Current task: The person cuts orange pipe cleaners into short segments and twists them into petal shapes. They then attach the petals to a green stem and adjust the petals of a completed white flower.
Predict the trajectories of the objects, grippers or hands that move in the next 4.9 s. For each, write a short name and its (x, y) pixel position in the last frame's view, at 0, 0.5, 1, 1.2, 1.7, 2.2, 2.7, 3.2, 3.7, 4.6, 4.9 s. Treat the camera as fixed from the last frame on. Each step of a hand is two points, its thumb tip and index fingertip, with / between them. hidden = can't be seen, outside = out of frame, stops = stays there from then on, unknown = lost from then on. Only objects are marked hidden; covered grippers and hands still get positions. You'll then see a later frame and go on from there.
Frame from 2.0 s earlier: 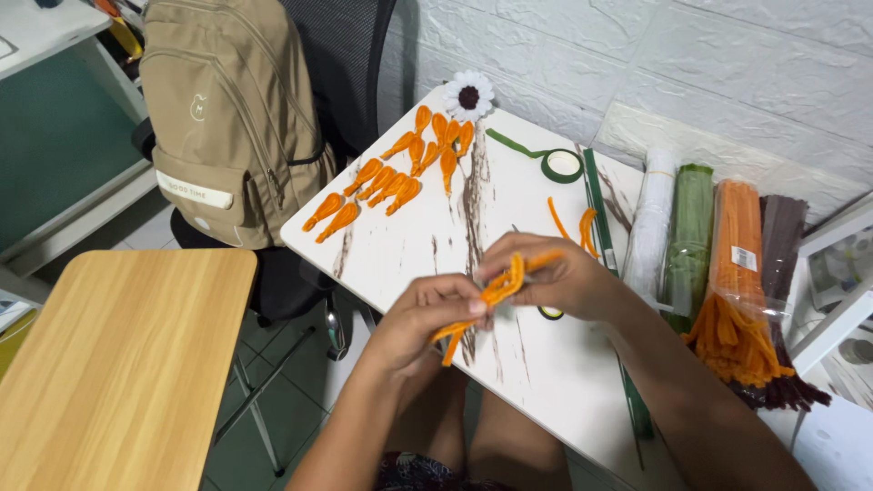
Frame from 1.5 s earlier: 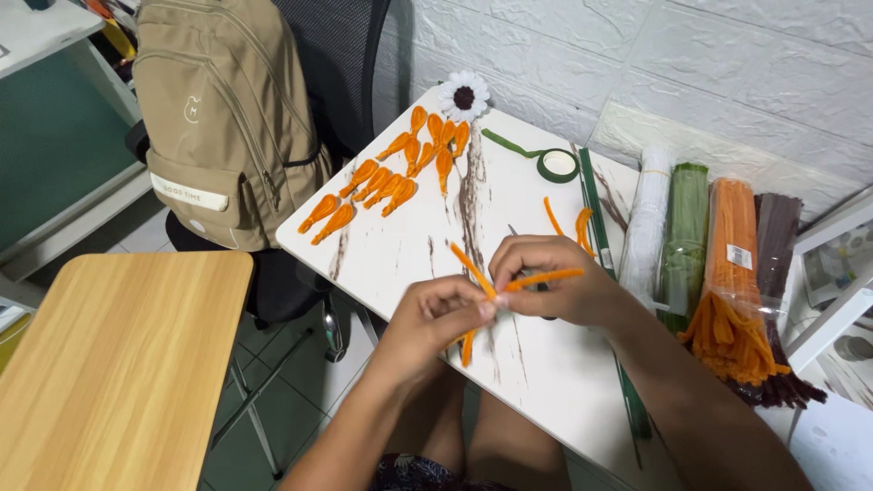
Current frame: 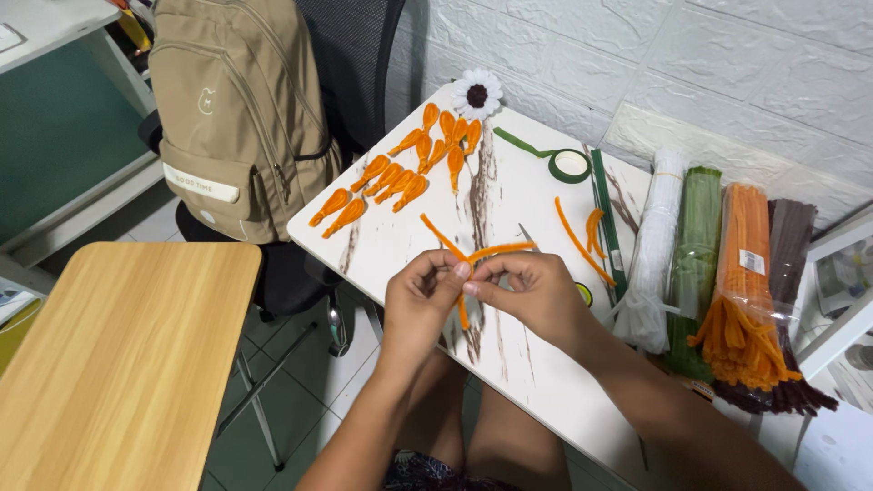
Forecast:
orange pipe cleaner petal piece: (467, 265) (471, 267) (461, 265) (474, 274) (485, 275) (472, 282) (449, 260) (458, 260) (450, 254) (473, 275) (468, 271)
left hand: (464, 269)/(465, 269) (466, 273)/(467, 272) (459, 269)/(462, 268) (468, 276)/(470, 276) (484, 293)/(479, 288) (471, 285)/(477, 285) (441, 262)/(447, 265) (450, 257)/(456, 260) (443, 252)/(449, 258) (475, 278)/(471, 279) (461, 270)/(458, 268)
right hand: (475, 292)/(477, 289) (483, 286)/(483, 280) (475, 289)/(472, 279) (487, 274)/(485, 267) (488, 281)/(489, 275) (482, 299)/(485, 275) (478, 288)/(466, 278) (470, 286)/(468, 288) (472, 292)/(473, 278) (485, 282)/(507, 298) (486, 286)/(497, 300)

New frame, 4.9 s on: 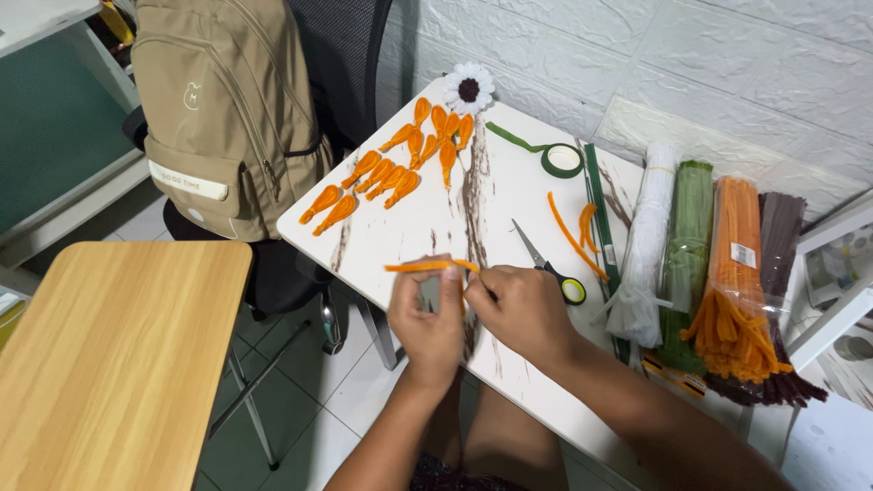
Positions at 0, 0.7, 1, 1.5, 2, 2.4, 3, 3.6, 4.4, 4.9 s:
orange pipe cleaner petal piece: (457, 267) (445, 260) (432, 261) (464, 276) (437, 259) (450, 296) (468, 289) (445, 265) (465, 263) (456, 273)
left hand: (449, 267)/(447, 264) (441, 259)/(441, 262) (422, 253)/(428, 254) (449, 278)/(456, 268) (433, 267)/(429, 263) (453, 280)/(443, 279) (461, 275)/(456, 278) (416, 257)/(415, 253) (450, 276)/(450, 263) (441, 270)/(440, 257)
right hand: (476, 282)/(487, 296) (459, 297)/(473, 307) (468, 276)/(467, 265) (476, 280)/(479, 306) (478, 275)/(478, 267) (476, 288)/(459, 266) (475, 275)/(489, 281) (482, 265)/(475, 263) (476, 262)/(460, 253) (468, 275)/(459, 262)

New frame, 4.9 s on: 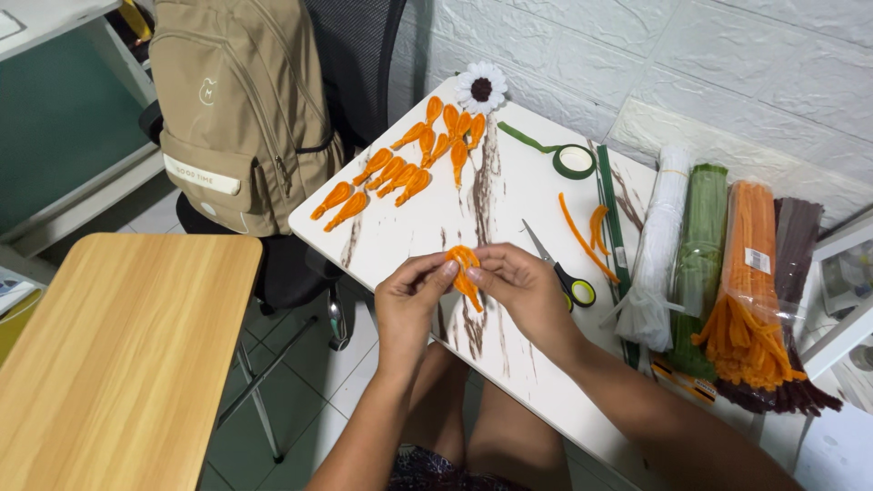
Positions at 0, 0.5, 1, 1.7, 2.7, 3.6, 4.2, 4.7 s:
left hand: (450, 268)/(449, 255) (455, 272)/(454, 260) (462, 278)/(464, 271) (443, 263)/(443, 249) (461, 277)/(461, 268) (452, 271)/(450, 265) (460, 277)/(462, 271) (457, 275)/(458, 273)

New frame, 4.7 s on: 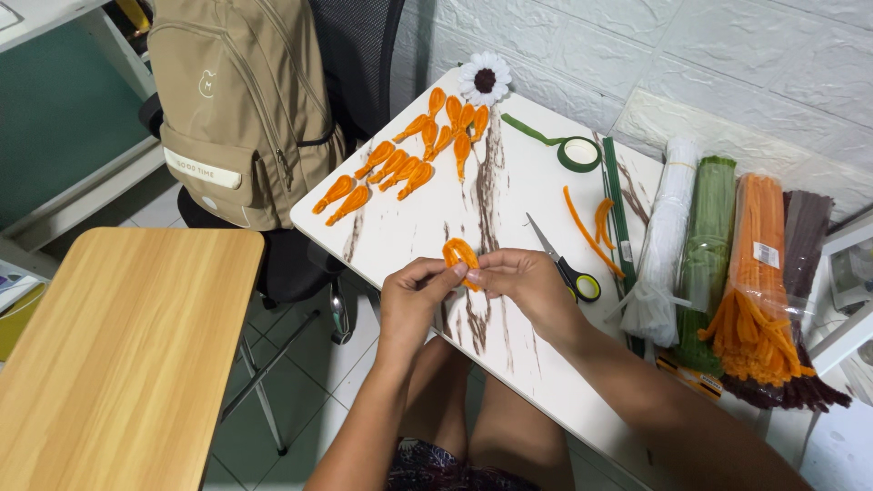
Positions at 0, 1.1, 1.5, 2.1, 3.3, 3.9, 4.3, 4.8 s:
orange pipe cleaner petal piece: (461, 261) (456, 254) (458, 266) (462, 271) (357, 243) (230, 246) (182, 223) (210, 225)
left hand: (461, 270)/(461, 269) (442, 261)/(449, 252) (443, 264)/(444, 249) (445, 272)/(449, 261) (366, 270)/(365, 253) (233, 266)/(243, 257) (196, 236)/(203, 228) (204, 244)/(211, 236)
right hand: (474, 274)/(467, 272) (472, 273)/(464, 270) (478, 273)/(469, 265) (475, 272)/(467, 264) (391, 255)/(382, 246) (254, 259)/(250, 253) (209, 231)/(206, 222) (206, 202)/(213, 196)

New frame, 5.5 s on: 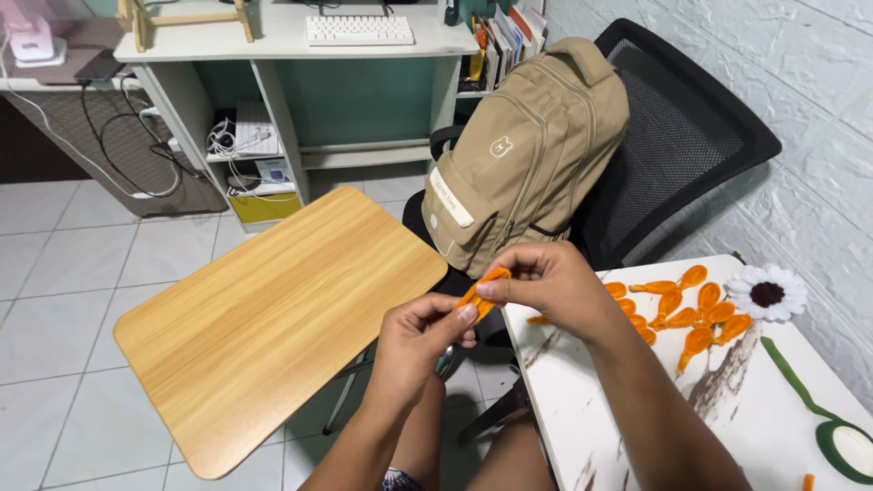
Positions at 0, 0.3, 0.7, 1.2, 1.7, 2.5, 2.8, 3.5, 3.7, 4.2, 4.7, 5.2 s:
orange pipe cleaner petal piece: (482, 295) (475, 292) (472, 287) (476, 289) (472, 284) (460, 257) (452, 261) (455, 294) (457, 289) (456, 272) stops
left hand: (466, 312)/(474, 309) (459, 306)/(467, 306) (458, 304)/(465, 308) (459, 303)/(465, 310) (457, 299)/(460, 294) (446, 284)/(451, 277) (440, 284)/(451, 283) (445, 289)/(447, 278) (442, 283)/(444, 271) (433, 268)/(435, 261) (426, 265)/(430, 259) (431, 274)/(436, 266)
right hand: (488, 290)/(486, 283) (483, 294)/(478, 285) (486, 297)/(476, 283) (487, 298)/(468, 273) (477, 276)/(466, 271) (459, 281)/(449, 275) (457, 275)/(441, 272) (476, 289)/(465, 285) (475, 289)/(470, 292) (466, 292)/(460, 257) (474, 267)/(476, 254) (476, 266)/(469, 256)

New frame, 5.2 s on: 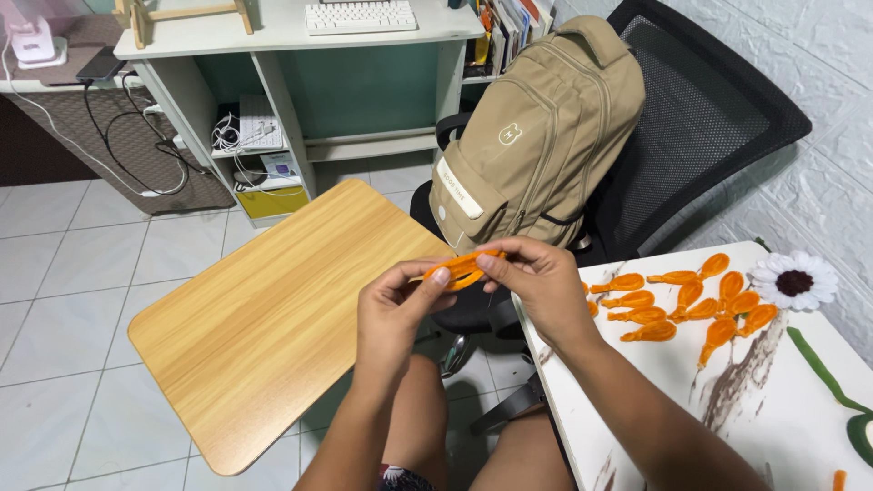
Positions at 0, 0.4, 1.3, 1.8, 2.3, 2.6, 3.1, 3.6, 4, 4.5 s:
orange pipe cleaner petal piece: (462, 269) (466, 271) (447, 293) (450, 258) (450, 253) (444, 255) (452, 258) (439, 251) (452, 276) (442, 286)
left hand: (439, 272)/(443, 263) (449, 275)/(451, 261) (443, 290)/(444, 281) (462, 285)/(461, 274) (455, 277)/(455, 273) (449, 278)/(448, 275) (455, 287)/(460, 283) (445, 273)/(453, 277) (461, 310)/(463, 287) (459, 306)/(462, 295)
right hand: (485, 262)/(477, 251) (482, 268)/(473, 251) (476, 286)/(468, 281) (482, 269)/(478, 259) (477, 273)/(469, 268) (470, 276)/(466, 274) (470, 281)/(458, 276) (457, 283)/(452, 290) (482, 289)/(474, 294) (476, 303)/(471, 311)

